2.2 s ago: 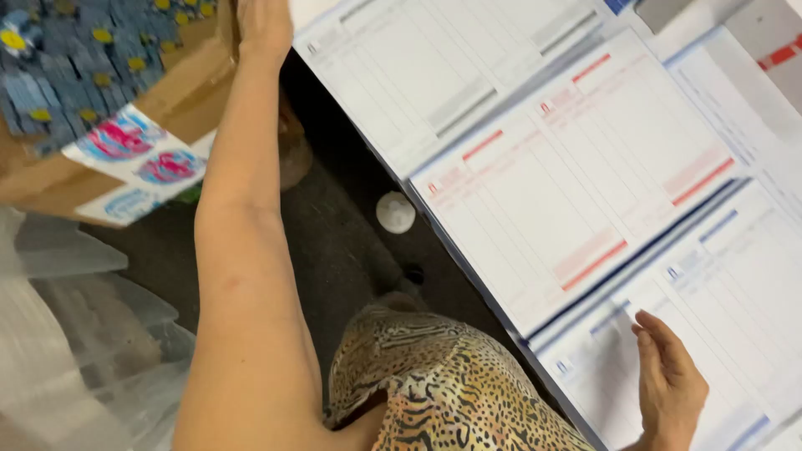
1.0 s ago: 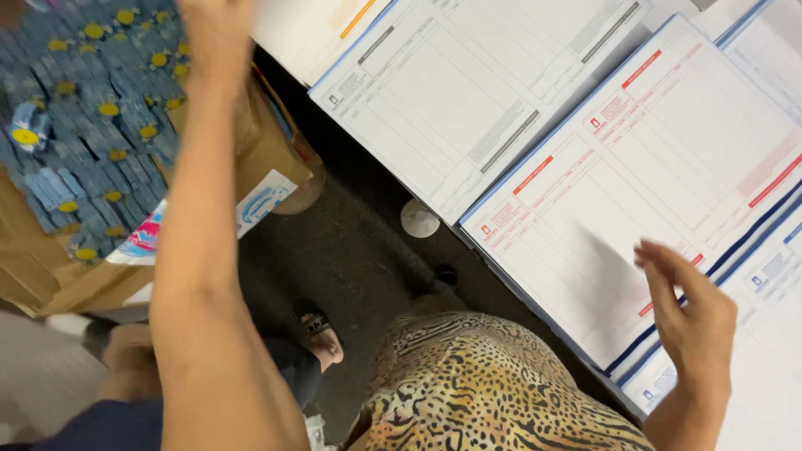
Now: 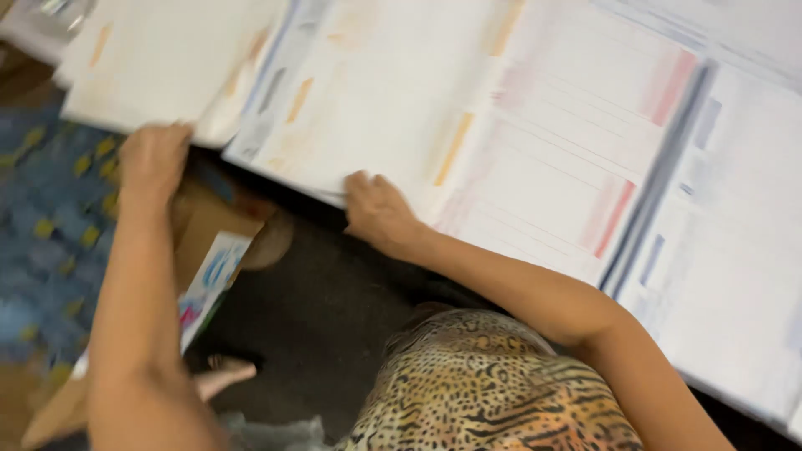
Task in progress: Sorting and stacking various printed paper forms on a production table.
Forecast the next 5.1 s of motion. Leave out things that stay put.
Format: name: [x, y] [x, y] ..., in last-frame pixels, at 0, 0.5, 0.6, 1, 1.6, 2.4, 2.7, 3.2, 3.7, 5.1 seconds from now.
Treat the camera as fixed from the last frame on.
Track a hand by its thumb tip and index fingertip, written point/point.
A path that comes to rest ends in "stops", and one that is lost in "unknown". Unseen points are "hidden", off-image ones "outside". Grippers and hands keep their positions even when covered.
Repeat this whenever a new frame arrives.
orange-printed form set: [388, 88] [405, 74] [394, 73] [662, 80] [530, 149] [739, 104] outside [712, 196] [684, 185] hidden
orange-printed form set: [175, 56] [191, 83] [194, 87] [298, 90] [288, 59] [473, 79] [566, 131] [490, 107] [493, 112] [445, 71]
right hand: [352, 221]/[358, 199] [359, 173]/[373, 169] [373, 148]/[382, 148] [604, 174]/[587, 149] [499, 282]/[502, 278] outside/[796, 161] [800, 305]/[776, 304] [668, 331]/[673, 326] [665, 307]/[665, 317] unknown

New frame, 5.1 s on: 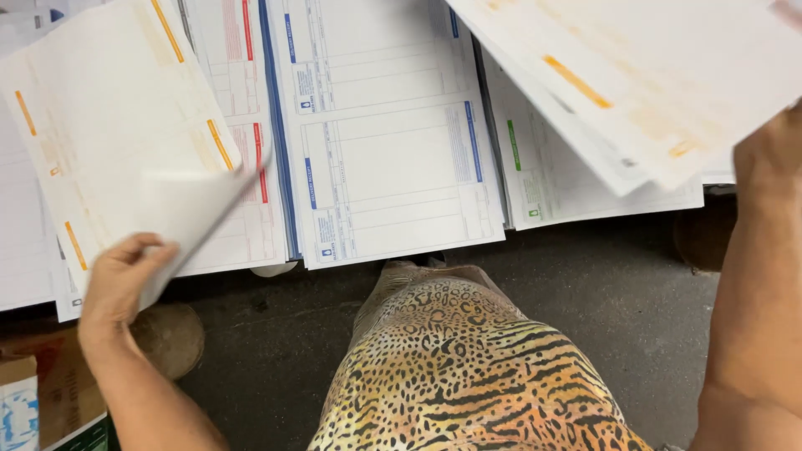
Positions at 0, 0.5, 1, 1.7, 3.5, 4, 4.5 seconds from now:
orange-printed form set: hidden hidden [587, 90] [588, 70] [636, 5] [632, 24] [680, 65]
orange-printed form set: [119, 144] [218, 128] [329, 140] [271, 116] [556, 6] [571, 17] [665, 65]
left hand: [164, 252]/[159, 247] [305, 191]/[332, 163] [409, 233]/[411, 225] [270, 201]/[205, 177] [369, 2]/outside [413, 41]/outside [386, 82]/[344, 30]

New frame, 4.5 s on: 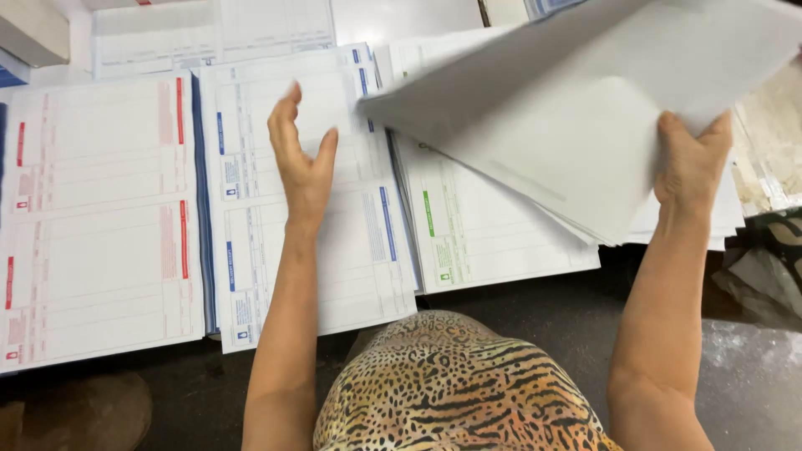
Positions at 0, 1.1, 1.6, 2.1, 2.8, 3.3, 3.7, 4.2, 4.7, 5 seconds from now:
orange-printed form set: [589, 119] [633, 163] hidden hidden hidden hidden hidden hidden hidden hidden
orange-printed form set: hidden hidden hidden outside outside outside outside outside outside [16, 261]
blue-printed form sheet: [313, 200] [279, 214] [270, 250] [294, 240] [413, 219] [331, 274] [350, 259] stops
left hand: [336, 136]/[295, 94] [333, 215]/[333, 200] [161, 267]/[148, 247] outside outside outside outside outside unknown
right hand: [660, 121]/[693, 86] [711, 168]/[779, 156] unknown

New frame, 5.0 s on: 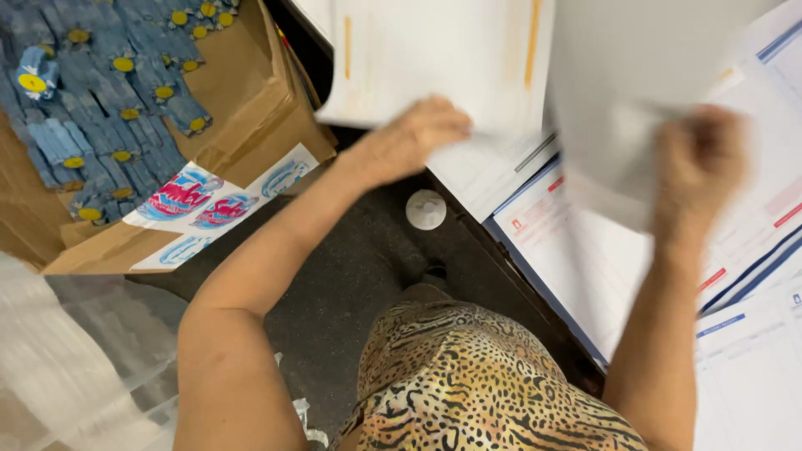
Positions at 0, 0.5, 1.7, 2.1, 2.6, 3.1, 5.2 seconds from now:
orange-printed form set: [652, 94] [689, 207] outside outside [744, 383] hidden outside
orange-printed form set: [439, 60] [455, 82] [702, 258] [700, 242] [738, 268] [716, 302] [696, 369]
left hand: [437, 125]/[467, 127] [436, 164]/[432, 157] [568, 336]/[583, 329] [578, 268]/[567, 259] [637, 313]/[678, 321] [608, 383]/[613, 375] outside/[656, 434]
right hand: [653, 141]/[661, 135] [580, 303]/[598, 285] outside outside [734, 448]/[760, 443] unknown

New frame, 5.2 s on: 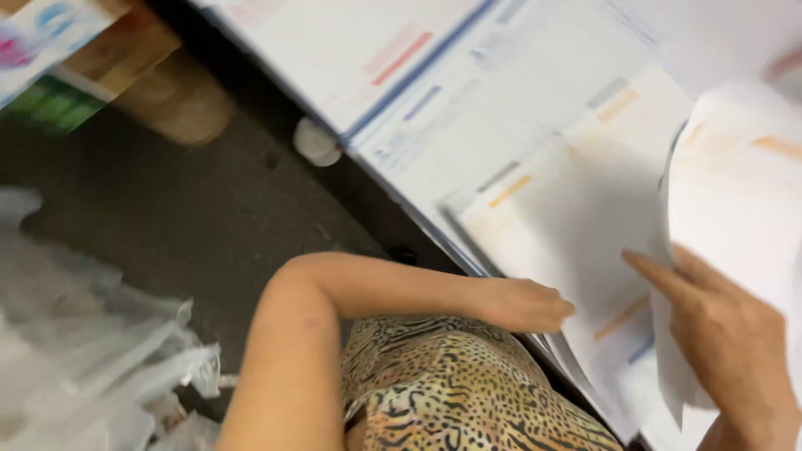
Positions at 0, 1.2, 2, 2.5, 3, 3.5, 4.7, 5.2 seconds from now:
orange-printed form set: [739, 213] [789, 210] [801, 196] [785, 357] [769, 345] hidden hidden hidden
orange-printed form set: [583, 232] [752, 165] [792, 170] [785, 357] hidden hidden hidden hidden
stack of green-printed forms: [622, 203] [622, 203] [622, 203] [622, 203] [622, 203] [622, 203] [602, 216] [609, 225]
left hand: [553, 330]/[567, 314] [677, 64]/[699, 4] [726, 35]/outside [712, 358]/[720, 373] [651, 358]/[669, 369] [583, 233]/[602, 228] [543, 202]/[529, 149] [543, 214]/[530, 165]
right hand: [688, 286]/[642, 251] outside outside [706, 419]/[724, 436] [679, 421]/[683, 424] [695, 428]/outside [616, 350]/[619, 344] [616, 347]/[610, 348]

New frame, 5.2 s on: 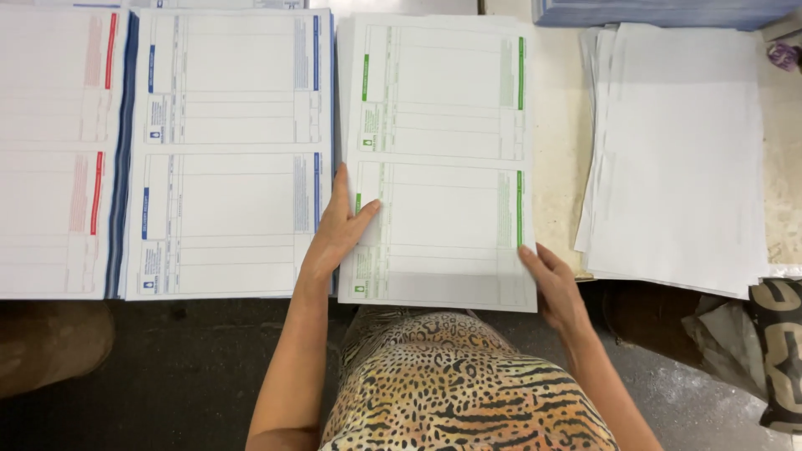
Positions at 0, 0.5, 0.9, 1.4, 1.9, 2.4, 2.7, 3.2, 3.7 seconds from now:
stack of green-printed forms: [439, 163] [453, 168] [464, 175] [462, 174] [456, 174] [478, 179] [474, 177] [468, 173] [451, 168]
left hand: [379, 201]/[343, 166] [390, 207]/[356, 170] [403, 217]/[367, 176] [400, 214]/[360, 176] [380, 234]/[349, 181] [395, 237]/[373, 179] [396, 234]/[374, 177] [396, 225]/[355, 177] [386, 203]/[363, 174]
right hand: [521, 251]/[529, 245] [538, 230]/[538, 243] [555, 215]/[546, 228] [556, 223]/[549, 231] [526, 240]/[542, 231] [551, 246]/[562, 241] [541, 253]/[558, 249] [534, 246]/[566, 227] [530, 169]/[565, 154]

